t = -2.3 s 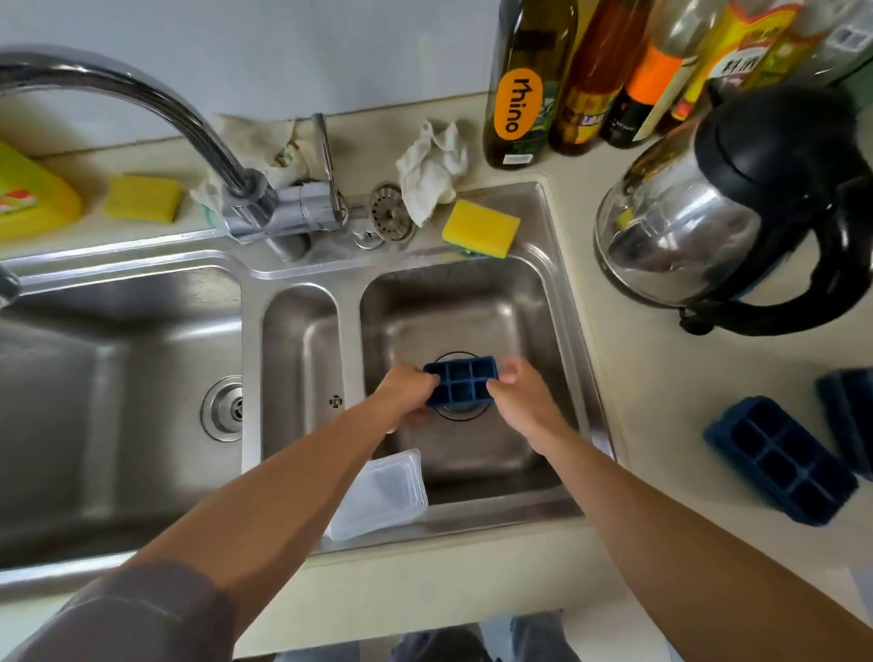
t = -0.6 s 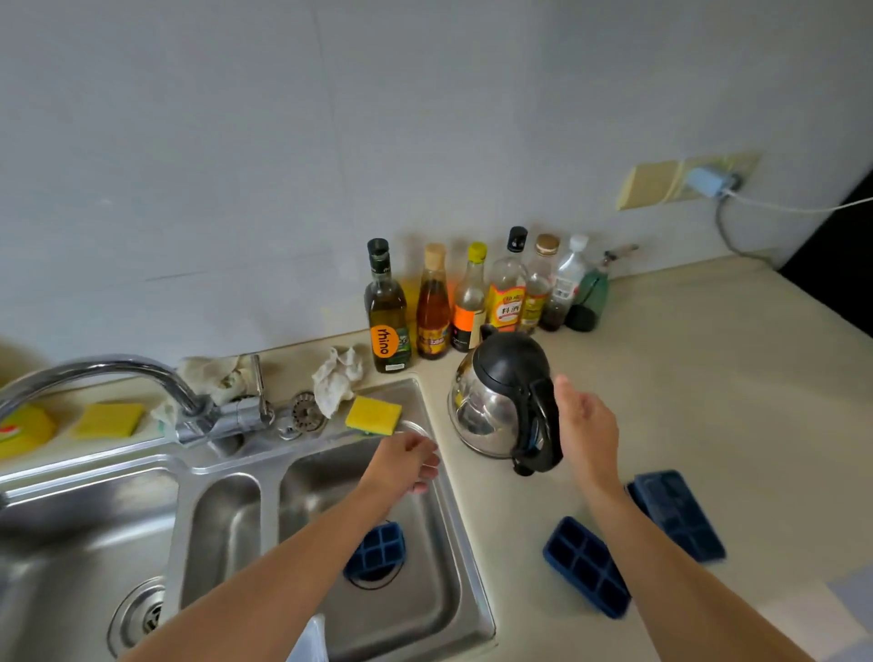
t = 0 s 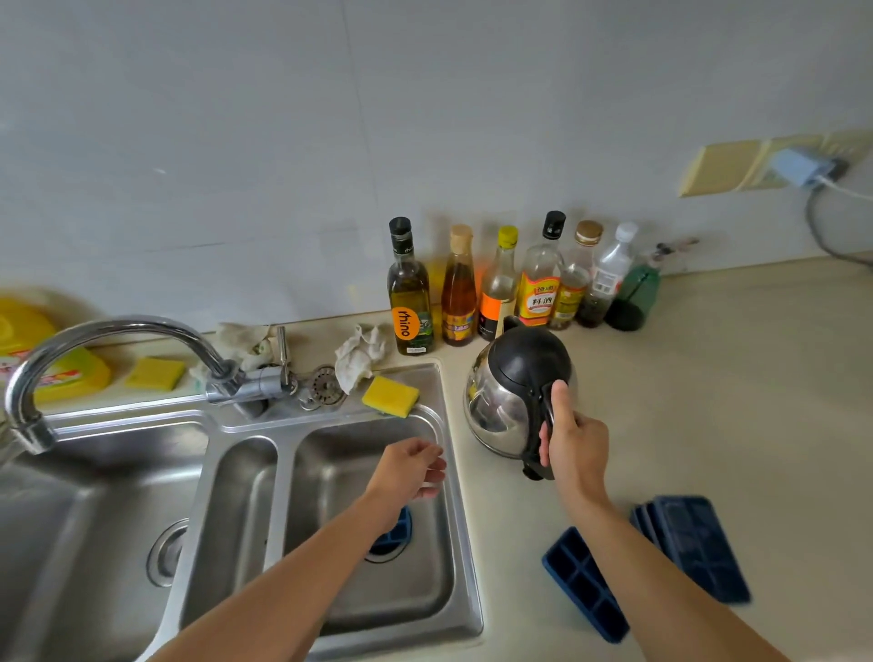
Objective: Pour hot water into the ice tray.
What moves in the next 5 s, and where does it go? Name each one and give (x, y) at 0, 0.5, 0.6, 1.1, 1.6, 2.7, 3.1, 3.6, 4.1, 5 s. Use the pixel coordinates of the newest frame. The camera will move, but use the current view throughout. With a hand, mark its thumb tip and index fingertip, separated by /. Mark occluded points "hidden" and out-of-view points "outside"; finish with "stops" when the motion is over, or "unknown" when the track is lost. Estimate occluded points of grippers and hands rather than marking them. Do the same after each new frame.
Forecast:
steel kettle with black handle: (518, 393) (469, 457) (458, 475) (444, 545) (415, 585) (395, 603) (394, 599) (398, 599) (410, 609) (425, 626)
left hand: (434, 447)/(443, 455) (404, 471)/(410, 472) (396, 480)/(401, 481) (363, 536)/(391, 554) (344, 558)/(376, 574) (324, 584)/(359, 592) (325, 582)/(360, 594) (328, 582)/(363, 596) (334, 590)/(366, 605) (345, 600)/(381, 619)
right hand: (557, 383)/(541, 434) (508, 460)/(493, 519) (498, 475)/(484, 537) (489, 535)/(489, 611) (427, 558)/(422, 643) (378, 551)/(388, 631) (372, 539)/(384, 621) (378, 543)/(392, 626) (390, 553)/(404, 636) (411, 566)/outside

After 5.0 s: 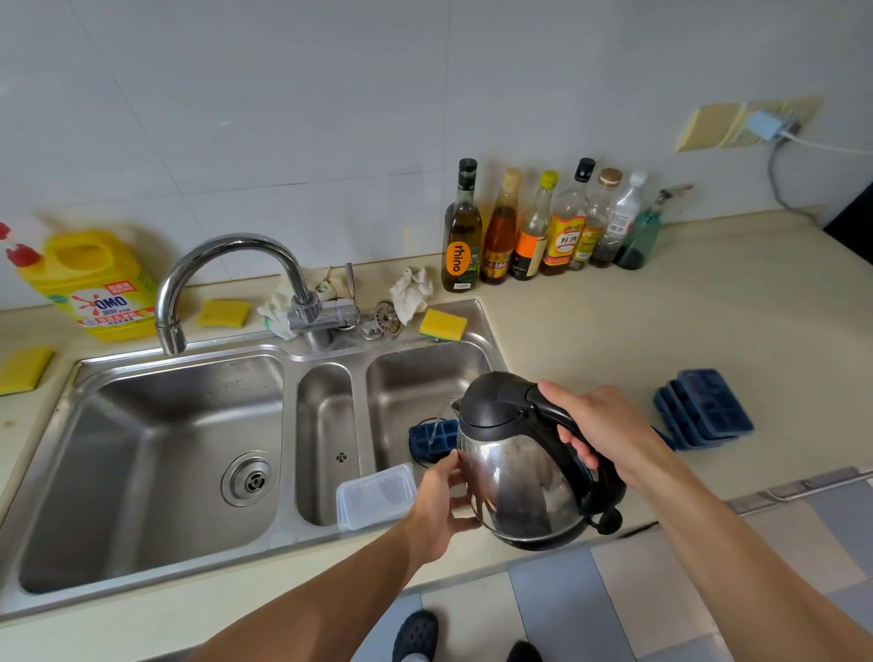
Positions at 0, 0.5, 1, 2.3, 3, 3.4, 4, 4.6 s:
steel kettle with black handle: (525, 461) (536, 461) (539, 457) (530, 447) (521, 431) (532, 372) (558, 311) (567, 312)
left hand: (452, 457)/(481, 471) (464, 453)/(491, 470) (471, 448)/(493, 466) (461, 437)/(484, 455) (459, 410)/(476, 428) (487, 353)/(492, 348) (542, 280)/(534, 290) (487, 330)/(490, 338)
right hand: (541, 383)/(564, 438) (557, 381)/(577, 437) (562, 376)/(580, 431) (550, 362)/(567, 417) (553, 363)/(564, 419) (580, 328)/(571, 378) (610, 278)/(609, 313) (562, 299)/(572, 310)

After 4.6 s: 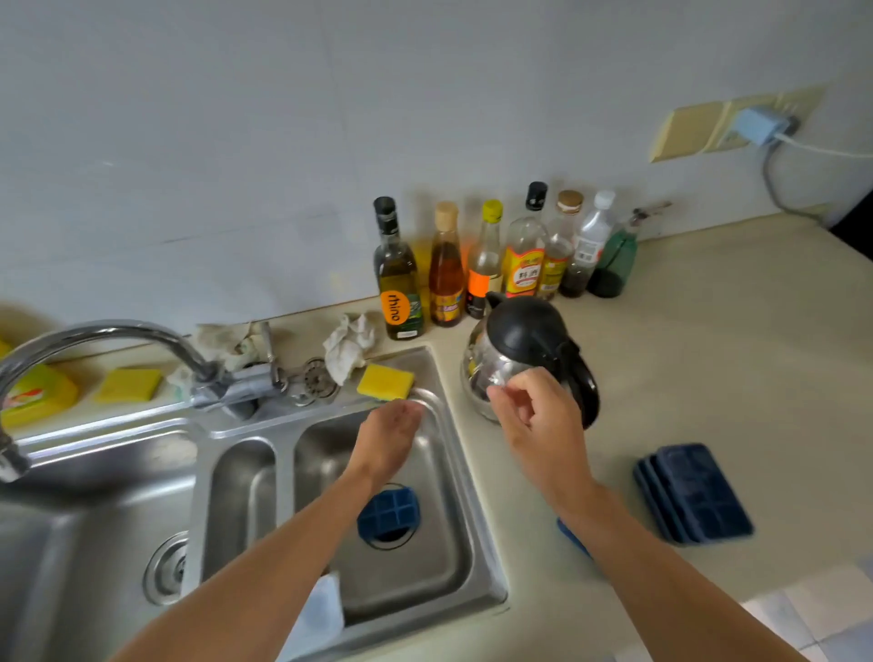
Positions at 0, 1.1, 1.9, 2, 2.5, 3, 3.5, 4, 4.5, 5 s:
blue ice cube tray: (389, 513) (389, 513) (389, 513) (389, 513) (387, 512) (385, 512) (386, 511) (376, 507) (392, 489) (369, 461)
clear plastic tray lid: (316, 617) (309, 615) (387, 508) (387, 511) (391, 512) (390, 513) (390, 511) (380, 505) (398, 482) (379, 455)
left hand: (418, 409)/(425, 417) (249, 629)/(250, 619) (353, 510)/(350, 512) (354, 513)/(351, 512) (356, 517)/(354, 514) (353, 516)/(358, 517) (352, 513)/(356, 513) (353, 452)/(355, 484) (371, 418)/(365, 447) (372, 383)/(356, 423)
right hand: (495, 386)/(509, 400) (342, 606)/(351, 607) (411, 510)/(413, 507) (410, 513)/(411, 513) (419, 511)/(417, 514) (413, 506)/(411, 516) (411, 504)/(409, 511) (405, 516)/(398, 531) (395, 422)/(418, 476) (377, 403)/(404, 455)

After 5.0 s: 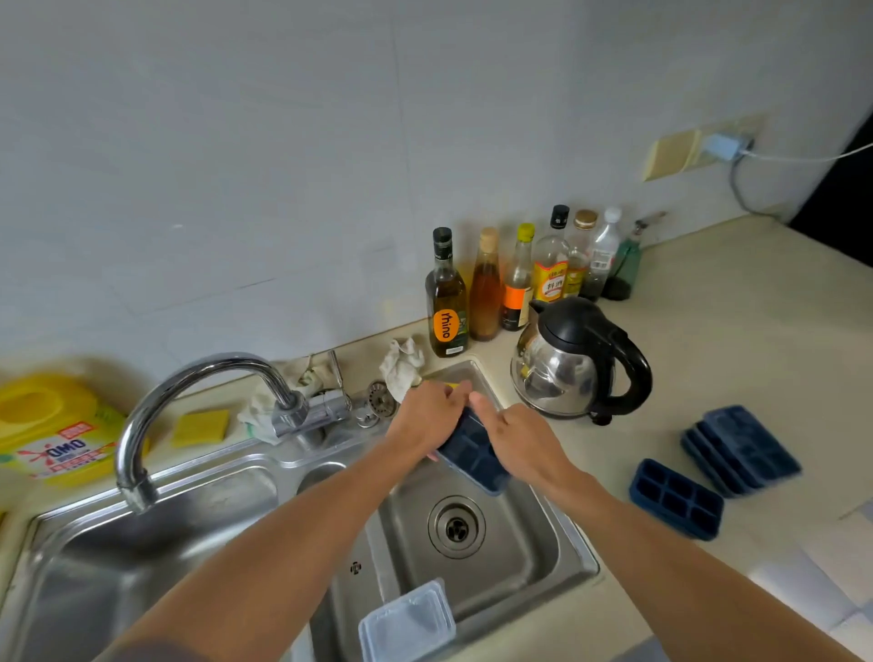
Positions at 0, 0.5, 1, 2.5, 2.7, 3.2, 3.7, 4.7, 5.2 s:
blue ice cube tray: (472, 449) (461, 405) (490, 413) (447, 395) (448, 388) (453, 407) (584, 391) (747, 434) (745, 433)
clear plastic tray lid: (472, 448) (461, 404) (488, 413) (446, 394) (448, 387) (453, 406) (582, 390) (745, 431) (744, 431)
left hand: (463, 381)/(454, 418) (441, 371)/(454, 398) (485, 374)/(468, 392) (439, 336)/(435, 362) (442, 336)/(435, 354) (450, 355)/(442, 372) (556, 332)/(565, 364) (755, 447)/(729, 423) (757, 440)/(725, 421)
right hand: (477, 394)/(499, 441) (473, 375)/(473, 420) (475, 331)/(486, 376) (453, 418)/(446, 408) (451, 412)/(443, 394) (454, 430)/(446, 415) (609, 401)/(603, 397) (803, 451)/(779, 451) (794, 440)/(787, 426)

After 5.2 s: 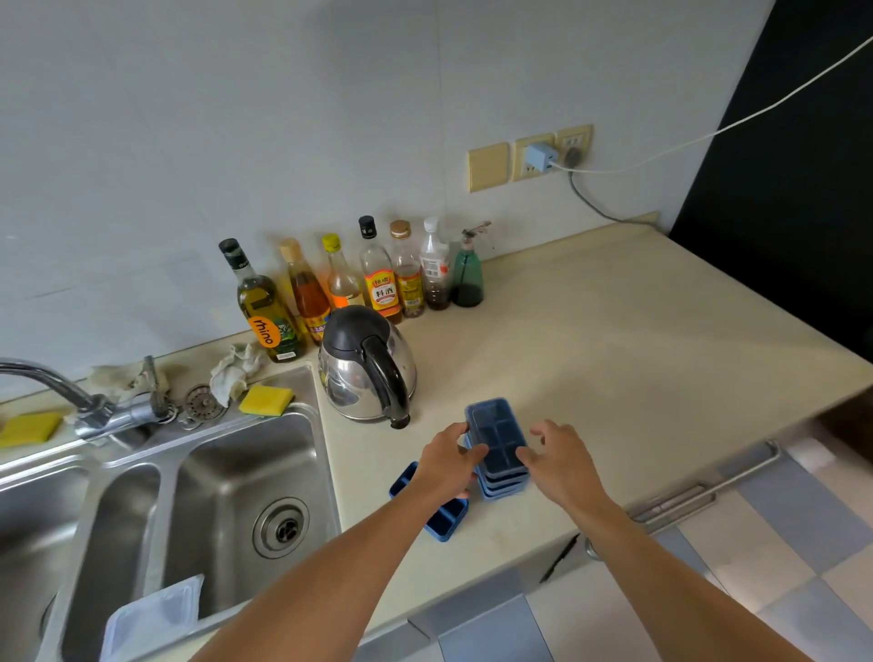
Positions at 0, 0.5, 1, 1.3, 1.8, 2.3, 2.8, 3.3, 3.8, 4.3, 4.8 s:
blue ice cube tray: (432, 505) (432, 505) (426, 495) (424, 498) (420, 484) (289, 479) (276, 509) (286, 524) stops
left hand: (482, 443)/(473, 426) (362, 476)/(367, 475) (385, 487)/(392, 488) (385, 491)/(390, 488) (385, 477)/(384, 477) (252, 479)/(256, 481) (238, 516)/(244, 515) (244, 529)/(255, 529) (228, 495)/(238, 491) (266, 426)/(274, 432) (284, 430)/(293, 435)
right hand: (523, 444)/(532, 431) (412, 457)/(420, 464) (422, 520)/(446, 484) (423, 523)/(441, 487) (420, 508)/(435, 471) (286, 493)/(287, 453) (288, 492)/(288, 487) (295, 512)/(297, 504) (282, 471)/(290, 461) (339, 309)/(345, 323) (371, 334)/(375, 380)

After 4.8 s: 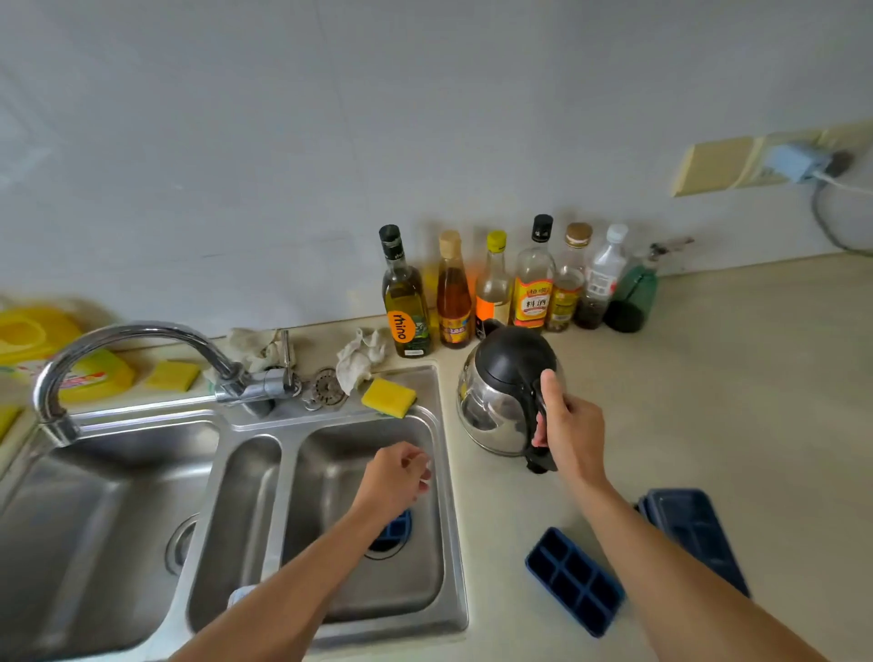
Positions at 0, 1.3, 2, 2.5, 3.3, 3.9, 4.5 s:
steel kettle with black handle: (510, 392) (414, 533) (408, 583) (397, 584) (401, 584) (408, 591) (419, 593)
left hand: (420, 456)/(428, 462) (338, 527)/(359, 536) (319, 570)/(356, 586) (316, 570)/(352, 597) (321, 570)/(353, 593) (327, 580)/(359, 599) (336, 580)/(369, 601)
right hand: (545, 375)/(535, 427) (442, 515)/(442, 598) (365, 548)/(388, 621) (342, 529)/(362, 595) (345, 526)/(366, 593) (349, 534)/(375, 603) (365, 537)/(391, 606)

